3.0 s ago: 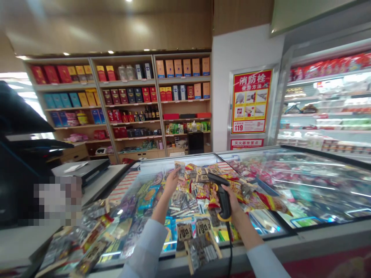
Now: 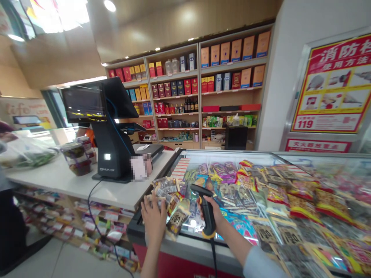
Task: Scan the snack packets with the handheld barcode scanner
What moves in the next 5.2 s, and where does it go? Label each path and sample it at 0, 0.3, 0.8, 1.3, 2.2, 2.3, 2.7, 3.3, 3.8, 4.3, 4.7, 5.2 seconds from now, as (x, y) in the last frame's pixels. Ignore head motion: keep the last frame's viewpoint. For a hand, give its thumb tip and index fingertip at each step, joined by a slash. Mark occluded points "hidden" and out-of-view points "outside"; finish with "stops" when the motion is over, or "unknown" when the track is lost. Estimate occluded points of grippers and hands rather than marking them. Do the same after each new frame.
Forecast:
black handheld barcode scanner: (206, 210) (206, 213) (212, 216) (297, 209) (322, 218) (325, 220) (328, 219) (327, 224) (327, 223) (333, 225) (333, 224) (334, 215)
yellow and red snack packet: (247, 182) (247, 182) (247, 182) (249, 183) (251, 185) (251, 185) (249, 170) (257, 173) (256, 173) (256, 172) (258, 173) (244, 165)
left hand: (163, 203)/(155, 193) (163, 203)/(151, 196) (158, 200)/(151, 194) (233, 185)/(223, 175) (258, 195)/(252, 179) (257, 193)/(251, 179) (251, 175)/(251, 174) (261, 181)/(254, 177) (260, 180)/(251, 177) (256, 180)/(248, 173) (256, 181)/(249, 169) (247, 173)/(238, 163)
right hand: (204, 197)/(199, 203) (204, 199)/(199, 205) (208, 198)/(203, 205) (293, 194)/(281, 197) (314, 202)/(301, 204) (316, 202)/(302, 204) (319, 204)/(307, 206) (316, 206)/(310, 214) (317, 208)/(311, 216) (322, 207)/(312, 215) (324, 208)/(312, 214) (330, 202)/(315, 201)

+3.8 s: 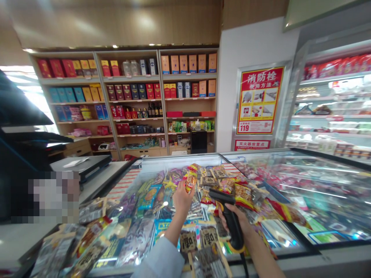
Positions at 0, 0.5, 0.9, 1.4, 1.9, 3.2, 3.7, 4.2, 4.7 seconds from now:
black handheld barcode scanner: (230, 217) (231, 218) (231, 217) (228, 210) (159, 226) (131, 234) (131, 234) (146, 228) (241, 207)
yellow and red snack packet: (190, 178) (190, 178) (190, 179) (173, 173) (90, 214) (71, 235) (68, 238) (67, 226) (54, 247)
left hand: (192, 186)/(187, 183) (189, 186)/(185, 179) (189, 187)/(184, 175) (174, 182)/(169, 172) (80, 228)/(76, 217) (88, 241)/(62, 231) (62, 245)/(37, 241) (54, 238)/(52, 225) (184, 193)/(182, 184)
right hand: (225, 205)/(222, 213) (226, 204)/(221, 213) (227, 204)/(221, 211) (226, 200)/(219, 200) (158, 213)/(152, 219) (132, 217)/(125, 226) (131, 218)/(126, 227) (148, 210)/(139, 219) (237, 194)/(233, 200)

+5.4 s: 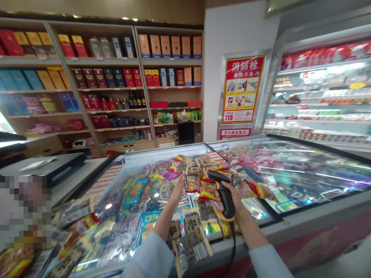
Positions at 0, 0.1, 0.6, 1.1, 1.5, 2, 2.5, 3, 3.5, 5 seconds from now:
black handheld barcode scanner: (224, 193) (224, 192) (223, 191) (215, 191) (216, 193) (217, 189) (190, 193) (128, 216) (111, 234) (107, 228)
tan and silver snack packet: (184, 178) (184, 176) (176, 166) (175, 163) (176, 163) (172, 162) (116, 185) (58, 215) (57, 223) (60, 221)
left hand: (184, 176)/(185, 173) (184, 176)/(187, 174) (175, 177)/(170, 169) (175, 177)/(171, 167) (176, 177)/(173, 168) (173, 177)/(168, 166) (99, 200)/(96, 191) (17, 241)/(16, 232) (56, 235)/(43, 228) (26, 251)/(4, 245)
right hand: (221, 182)/(216, 186) (222, 182)/(216, 185) (220, 181)/(214, 184) (211, 181)/(205, 186) (211, 183)/(207, 189) (213, 181)/(208, 184) (187, 182)/(183, 185) (123, 201)/(118, 209) (108, 217)/(99, 227) (107, 215)/(99, 225)

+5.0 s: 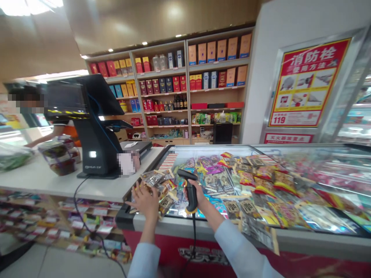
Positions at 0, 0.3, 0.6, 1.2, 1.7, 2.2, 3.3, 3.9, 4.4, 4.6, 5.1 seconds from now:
black handheld barcode scanner: (191, 189) (205, 180) (233, 173) (275, 182) (287, 188) (287, 190) (287, 192) (287, 193) (285, 185) (280, 181) (224, 180)
yellow and red snack packet: (246, 179) (246, 179) (246, 179) (246, 179) (245, 177) (243, 169) (244, 162) (246, 163) (241, 159) (235, 159) (183, 165)
left hand: (151, 188)/(142, 181) (160, 179)/(148, 173) (183, 174)/(172, 166) (247, 179)/(242, 166) (254, 185)/(252, 178) (244, 167)/(242, 166) (247, 170)/(236, 158) (247, 170)/(237, 158) (246, 168)/(235, 157) (236, 165)/(225, 156) (187, 171)/(181, 161)
right hand: (190, 180)/(185, 186) (204, 170)/(197, 175) (233, 165)/(227, 169) (274, 173)/(265, 175) (283, 178)/(277, 181) (282, 179)/(277, 183) (282, 182)/(275, 186) (282, 182)/(276, 187) (281, 175)/(271, 177) (276, 173)/(269, 176) (220, 170)/(217, 175)

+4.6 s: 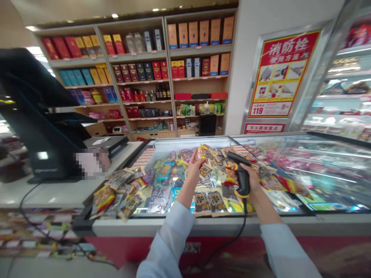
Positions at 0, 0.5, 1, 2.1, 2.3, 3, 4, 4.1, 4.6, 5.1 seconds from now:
black handheld barcode scanner: (242, 173) (190, 175) (155, 183) (153, 187) (154, 185) (158, 179) (238, 179) (237, 180) stops
yellow and red snack packet: (203, 153) (150, 163) (112, 170) (120, 171) (122, 170) (123, 170) (122, 173) stops
tan and silver snack packet: hidden hidden hidden hidden hidden hidden (205, 174) (206, 170) (208, 167) (205, 156)
left hand: (204, 159)/(197, 149) (154, 169)/(149, 158) (118, 175)/(113, 165) (128, 172)/(124, 168) (130, 171)/(126, 166) (128, 170)/(129, 167) (205, 170)/(204, 162) (208, 173)/(207, 162) (208, 171)/(206, 165) (203, 162)/(208, 163)
right hand: (239, 165)/(234, 168) (187, 166)/(184, 171) (153, 173)/(148, 180) (155, 176)/(148, 183) (155, 176)/(148, 182) (159, 170)/(153, 175) (236, 170)/(230, 173) (235, 171)/(229, 174) stops

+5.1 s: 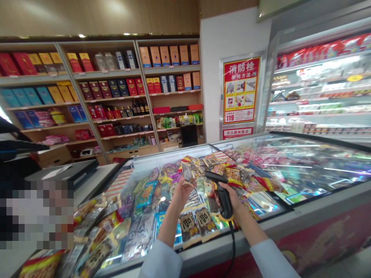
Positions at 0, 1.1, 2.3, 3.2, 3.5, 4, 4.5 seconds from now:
black handheld barcode scanner: (223, 194) (226, 194) (157, 199) (134, 218) (131, 221) (130, 223) (168, 207)
tan and silver snack packet: (187, 171) (193, 175) (82, 202) (84, 212) (82, 215) (79, 216) (84, 213)
left hand: (185, 177)/(190, 177) (191, 181)/(192, 175) (85, 210)/(73, 202) (89, 219)/(86, 209) (89, 220)/(89, 209) (83, 222)/(87, 209) (122, 208)/(127, 197)
right hand: (219, 183)/(213, 188) (222, 183)/(217, 188) (155, 188)/(150, 194) (132, 207)/(126, 215) (129, 210)/(126, 219) (122, 217)/(127, 215) (159, 202)/(161, 204)

